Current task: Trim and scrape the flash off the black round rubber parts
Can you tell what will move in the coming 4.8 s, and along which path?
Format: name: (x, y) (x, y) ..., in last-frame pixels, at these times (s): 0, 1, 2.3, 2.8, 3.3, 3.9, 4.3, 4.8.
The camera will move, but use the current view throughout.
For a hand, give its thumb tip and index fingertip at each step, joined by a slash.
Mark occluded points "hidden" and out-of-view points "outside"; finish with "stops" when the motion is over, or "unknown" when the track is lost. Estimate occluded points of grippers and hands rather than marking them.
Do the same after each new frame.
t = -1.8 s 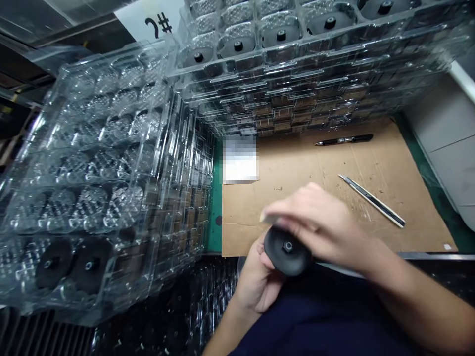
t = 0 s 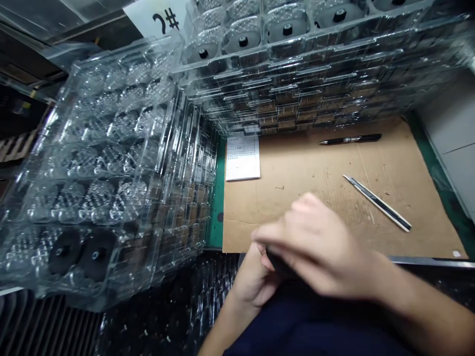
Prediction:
black round rubber part: (281, 262) (284, 230) (268, 225) (270, 225) (270, 225) (270, 223) (272, 222) (274, 224)
slim metal utility knife: (378, 203) (362, 193) (316, 239) (318, 240) (317, 238) (317, 238) (329, 234) (322, 239)
left hand: (283, 252)/(296, 228) (294, 250)/(263, 208) (286, 236)/(248, 223) (286, 234)/(250, 221) (286, 233)/(251, 220) (286, 232)/(252, 217) (290, 234)/(251, 214) (291, 237)/(253, 217)
right hand: (286, 237)/(265, 230) (357, 195)/(357, 185) (316, 243)/(305, 231) (317, 244)/(307, 231) (316, 243)/(308, 230) (316, 242)/(305, 228) (325, 241)/(316, 229) (321, 244)/(310, 231)

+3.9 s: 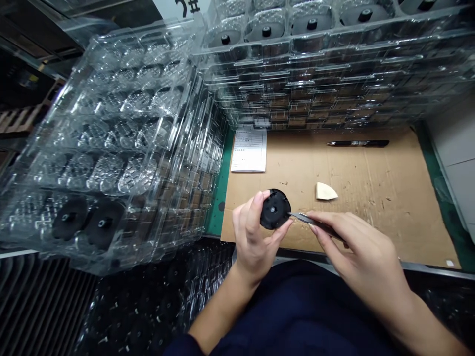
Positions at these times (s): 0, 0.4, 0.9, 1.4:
slim metal utility knife: (320, 226) (332, 224) (324, 228) (326, 241)
right hand: (317, 233)/(308, 218) (326, 232)/(319, 219) (322, 235)/(313, 220) (325, 243)/(314, 229)

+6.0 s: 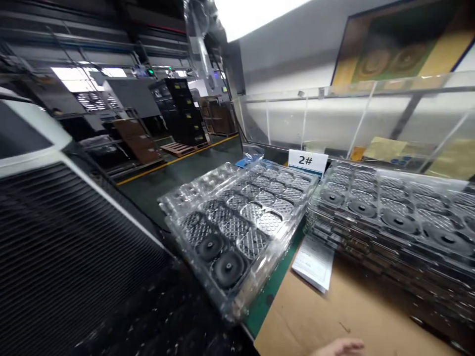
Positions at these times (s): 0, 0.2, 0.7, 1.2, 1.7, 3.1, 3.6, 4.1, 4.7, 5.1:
black round rubber part: hidden hidden outside (336, 325) (338, 327) (365, 345) hidden hidden (354, 333) (360, 337)
cream wedge-shaped sponge: outside outside outside outside hidden hidden hidden hidden outside (363, 340)

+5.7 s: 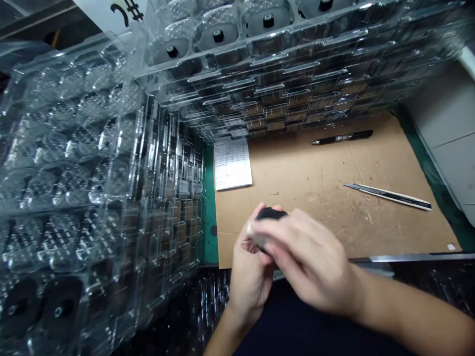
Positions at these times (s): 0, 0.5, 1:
black round rubber part: (271, 222) (269, 236) (268, 230)
cream wedge-shaped sponge: (256, 233) (304, 242) (317, 221)
left hand: (271, 240)/(259, 212) (267, 251)/(259, 214) (255, 237)/(262, 213)
right hand: (282, 249)/(262, 233) (306, 240)/(291, 231) (317, 224)/(309, 212)

